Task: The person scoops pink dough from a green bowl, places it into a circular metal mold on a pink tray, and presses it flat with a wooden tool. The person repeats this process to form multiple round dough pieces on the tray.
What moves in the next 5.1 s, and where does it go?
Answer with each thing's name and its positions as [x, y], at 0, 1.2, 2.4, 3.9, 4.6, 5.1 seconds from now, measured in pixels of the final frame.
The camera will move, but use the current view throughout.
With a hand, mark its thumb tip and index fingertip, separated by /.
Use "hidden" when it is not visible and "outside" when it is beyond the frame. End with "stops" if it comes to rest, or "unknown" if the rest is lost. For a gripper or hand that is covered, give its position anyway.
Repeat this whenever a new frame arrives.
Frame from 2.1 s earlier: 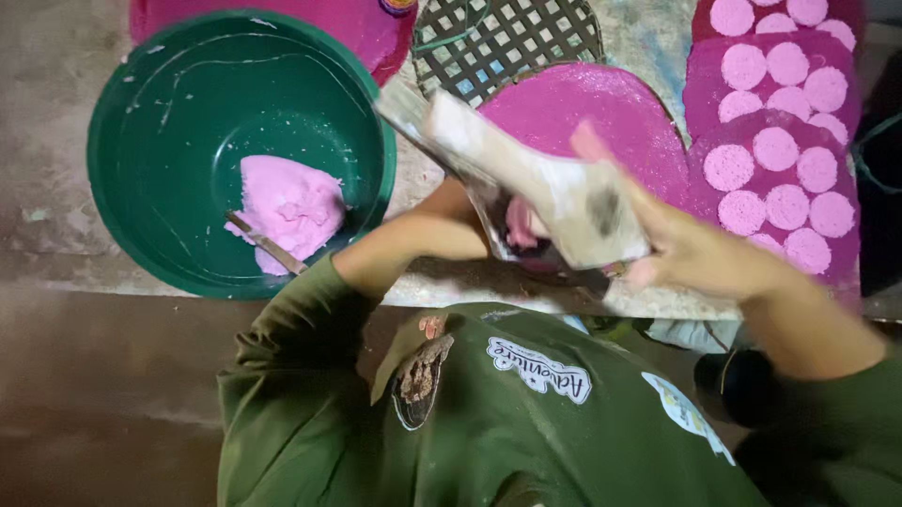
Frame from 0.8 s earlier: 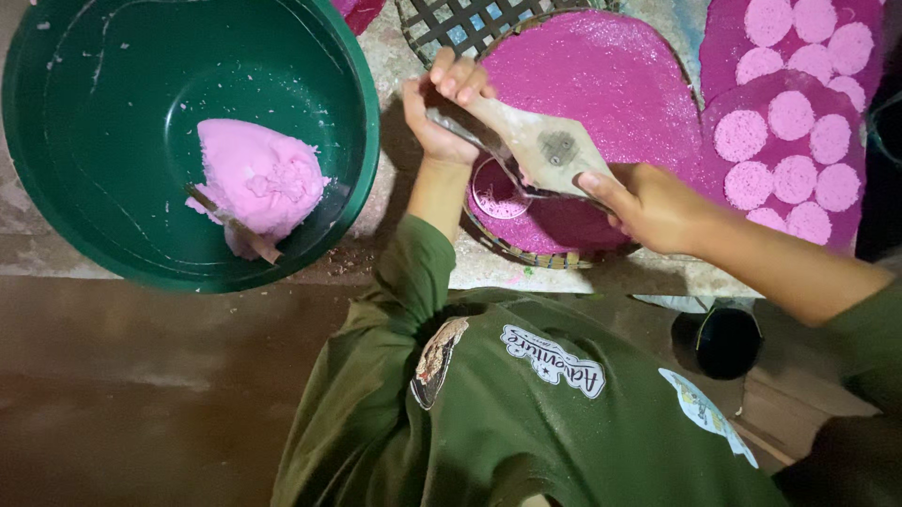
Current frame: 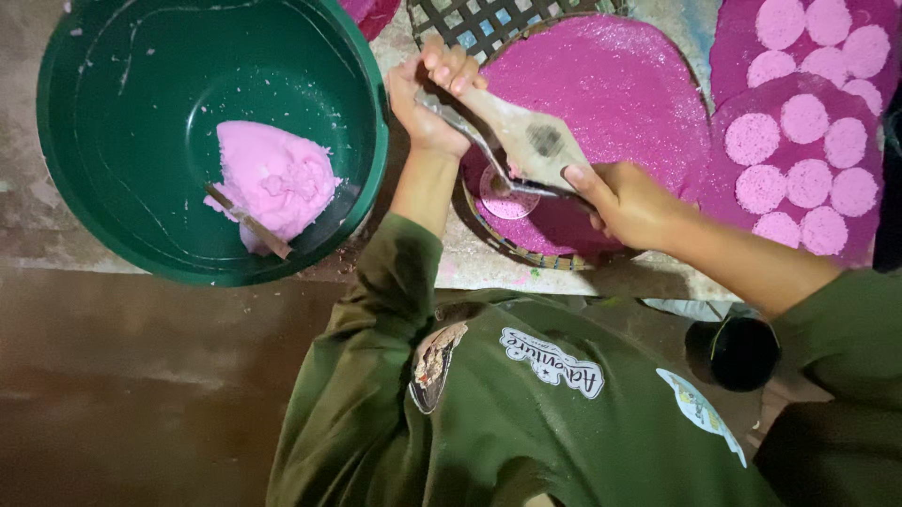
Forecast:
wooden press plunger with white piston: [538, 141] [731, 199] [649, 156] [567, 88] [426, 361] [311, 304]
wooden press holder with brass barrel: [496, 162] [667, 186] [600, 163] [535, 114] [333, 360] outside
circular ring mold: [509, 190] [512, 190] [524, 131] [513, 112] stops
left hand: [415, 62]/[433, 73] [500, 218]/[521, 183] [531, 91]/[515, 44] [433, 17]/[468, 32] [375, 402]/[411, 379] [60, 273]/[98, 236]
right hand: [576, 169]/[589, 207] [729, 269]/[661, 234] [678, 193]/[628, 223] [605, 102]/[615, 125] [477, 351]/[474, 250] [353, 256]/[356, 204]

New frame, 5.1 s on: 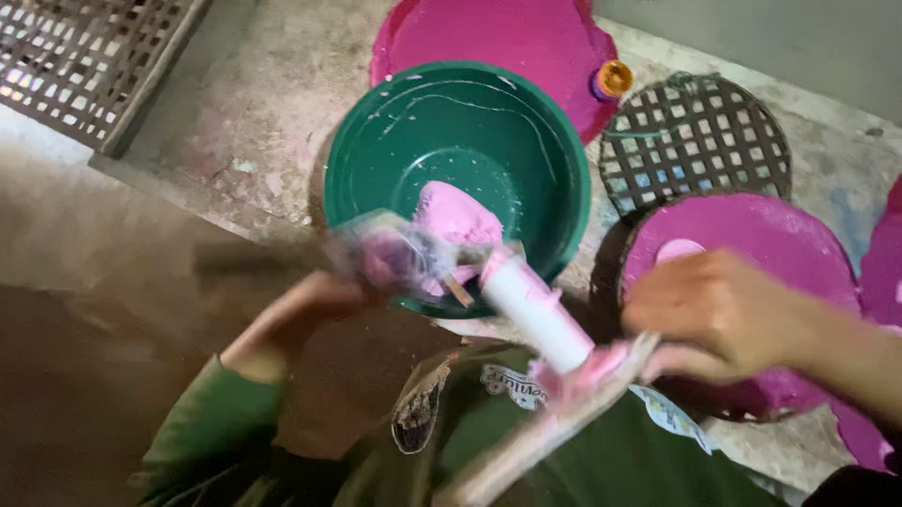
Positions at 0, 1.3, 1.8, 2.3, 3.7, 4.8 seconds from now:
wooden press plunger with white piston: [571, 394] [358, 135] [394, 139] [440, 170] [435, 135] [373, 96]
wooden press holder with brass barrel: [388, 256] [342, 204] [360, 219] [390, 232] [384, 206] [359, 181]
wooden-handled knife: [454, 287] hidden [490, 206] hidden hidden [397, 194]
left hand: [410, 300]/[436, 281] [371, 197]/[351, 174] [389, 202]/[362, 152] [419, 222]/[411, 187] [413, 216]/[408, 161] [379, 170]/[344, 128]
right hand: [638, 374]/[637, 328] [460, 250]/[463, 252] [512, 210]/[505, 214] [472, 235]/[449, 215] [438, 214]/[433, 200] [431, 228]/[404, 178]

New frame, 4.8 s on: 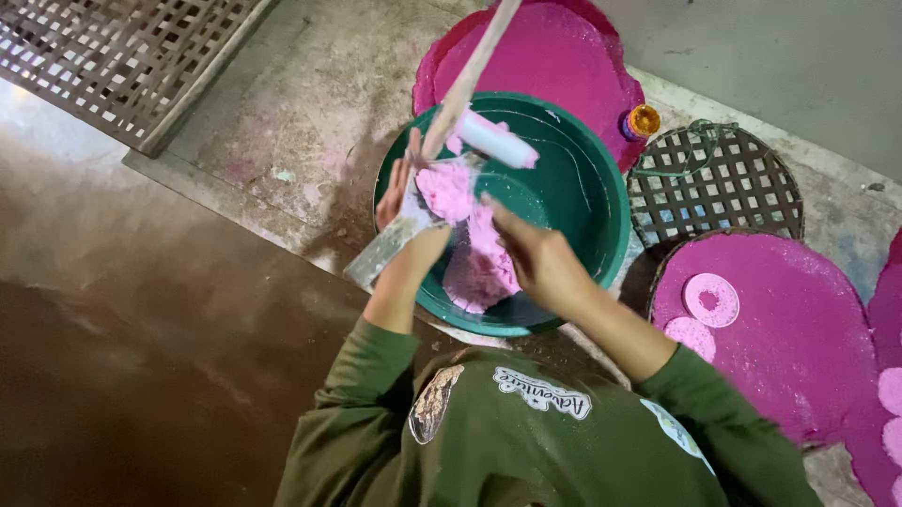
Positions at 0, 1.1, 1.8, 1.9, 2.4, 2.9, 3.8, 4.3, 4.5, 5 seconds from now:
wooden press plunger with white piston: [462, 120] [468, 116] [480, 125] [477, 124] [372, 113] [757, 274] outside outside outside [862, 356]
wooden press holder with brass barrel: [437, 197] [442, 192] [469, 199] [464, 198] [371, 188] [565, 301] [820, 355] [880, 376] [808, 363] [794, 351]
wooden-handled knife: [486, 211] [553, 188] [541, 184] [536, 185] [558, 196] [530, 233] [482, 298] stops
round woven tray with pink liner: [764, 338] [764, 338] [764, 338] [764, 338] [764, 338] [764, 338] [764, 338] [777, 359] [798, 350] [798, 350]
left hand: [456, 189]/[430, 147] [468, 202]/[444, 149] [490, 214]/[468, 161] [487, 214]/[450, 148] [407, 197]/[385, 167] [590, 347]/[603, 284] [791, 348]/[824, 320] [676, 303]/[672, 279] [780, 249]/[808, 236] [772, 242]/[791, 238]
right hand: [507, 247]/[490, 197] [550, 208]/[550, 178] [565, 227]/[552, 185] [559, 226]/[546, 193] [559, 225]/[546, 206] [784, 300]/[805, 169] outside/[854, 432] outside/[874, 433] outside/[824, 437] outside/[827, 417]

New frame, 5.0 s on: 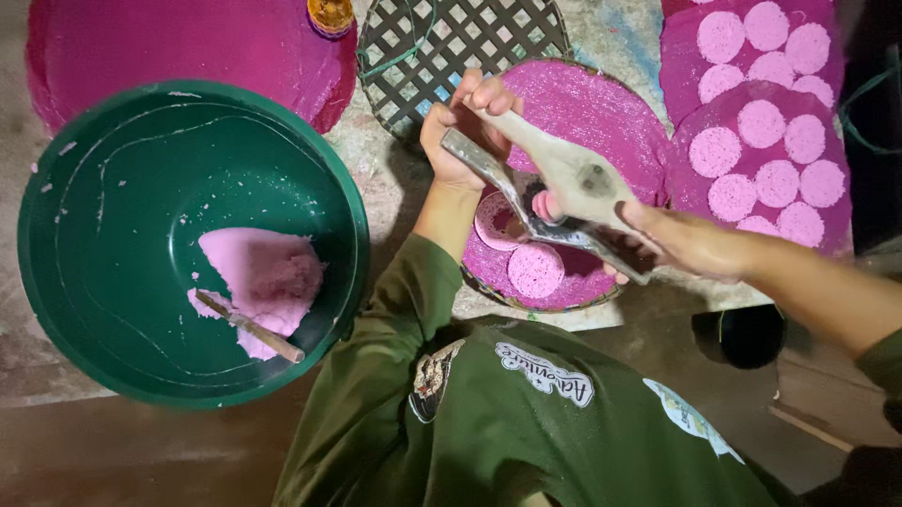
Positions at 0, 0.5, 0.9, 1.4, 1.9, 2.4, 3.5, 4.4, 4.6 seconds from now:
wooden press plunger with white piston: [585, 180] [566, 182] [655, 200] [821, 240] [802, 245] [739, 218] [550, 169] [531, 160] [537, 156]
wooden press holder with brass barrel: [533, 208] [520, 203] [564, 211] [699, 210] [692, 216] [644, 209] [514, 195] [499, 183] [504, 180]
circular ring mold: [502, 221] [502, 221] [502, 221] [509, 207] [511, 180] [502, 205] stops
round woven tray with pink liner: [561, 183] [561, 183] [561, 183] [561, 183] [578, 208] [570, 208] stops
left hand: [452, 111]/[465, 97] [444, 99]/[458, 100] [472, 143]/[495, 109] [502, 239]/[500, 156] [470, 212]/[475, 173] [497, 241]/[500, 218] [432, 99]/[444, 105] [417, 83]/[431, 87] [415, 80]/[432, 86]
right hand: [633, 203]/[601, 236] [599, 219]/[598, 261] [665, 243]/[612, 255] [817, 309]/[673, 243] [799, 318]/[666, 255] [756, 297]/[638, 261] [580, 190]/[601, 236] [567, 181]/[580, 219] [559, 183]/[575, 210]

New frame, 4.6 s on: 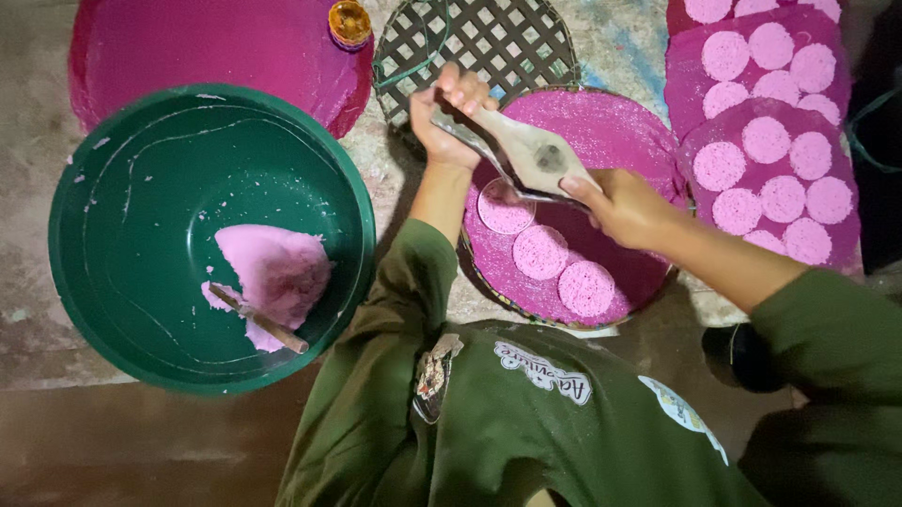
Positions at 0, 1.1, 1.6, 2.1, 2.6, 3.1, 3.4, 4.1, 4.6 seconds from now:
wooden press plunger with white piston: [543, 158] [713, 145] [567, 115] [556, 120] [533, 117] [558, 104] [562, 111] [701, 130] [790, 218]
wooden press holder with brass barrel: [510, 180] [656, 143] [539, 142] [533, 146] [518, 148] [538, 131] [531, 127] [671, 133] [745, 229]
circular ring mold: [506, 206] [527, 151] [524, 154] [524, 154] [524, 154] [524, 154] [524, 154] [525, 152] [580, 129]
left hand: [427, 83]/[443, 88] [522, 180]/[519, 105] [429, 32]/[472, 57] [435, 55]/[467, 76] [418, 38]/[454, 62] [434, 23]/[473, 48] [455, 46]/[515, 72] [534, 181]/[507, 103] [594, 170]/[599, 70]
right hand: [563, 184]/[580, 213] [733, 206]/[661, 206] [602, 128]/[613, 177] [591, 132]/[604, 158] [568, 131]/[574, 153] [585, 123]/[596, 146] [596, 126]/[601, 159] [714, 175]/[663, 201] [764, 285]/[711, 290]

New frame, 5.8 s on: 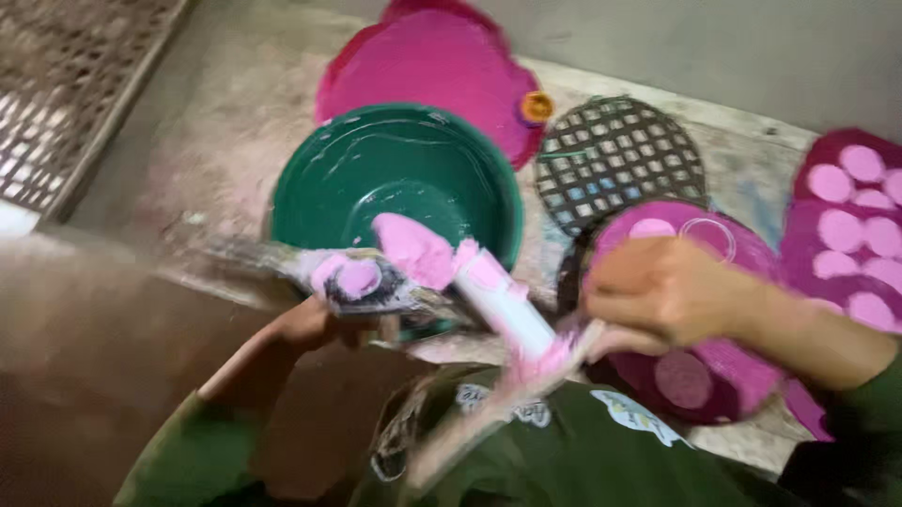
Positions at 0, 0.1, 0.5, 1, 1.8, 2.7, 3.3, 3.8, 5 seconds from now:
wooden press plunger with white piston: [528, 369] [491, 284] [293, 171] [305, 183] [399, 201] [396, 197] [403, 208] [386, 203] [362, 178]
wooden press holder with brass barrel: [352, 277] [368, 288] [283, 243] [297, 252] [355, 272] [362, 257] [353, 259] [344, 258] [331, 244]
wooden-handled knife: hidden hidden [387, 288] [412, 255] [470, 241] [384, 255] [372, 254] [377, 249] [356, 237]
left hand: [389, 326]/[411, 314] [389, 324]/[408, 314] [319, 242]/[303, 223] [327, 240]/[294, 209] [390, 271]/[372, 222] [372, 255]/[363, 206] [376, 254]/[373, 219] [364, 259]/[363, 215] [339, 234]/[334, 198]
right hand: [591, 349]/[600, 311] [539, 235]/[538, 224] [381, 286]/[389, 260] [430, 257]/[420, 248] [480, 243]/[474, 241] [412, 260]/[398, 242] [393, 260]/[377, 247] [413, 260]/[396, 240] [382, 255]/[365, 232]

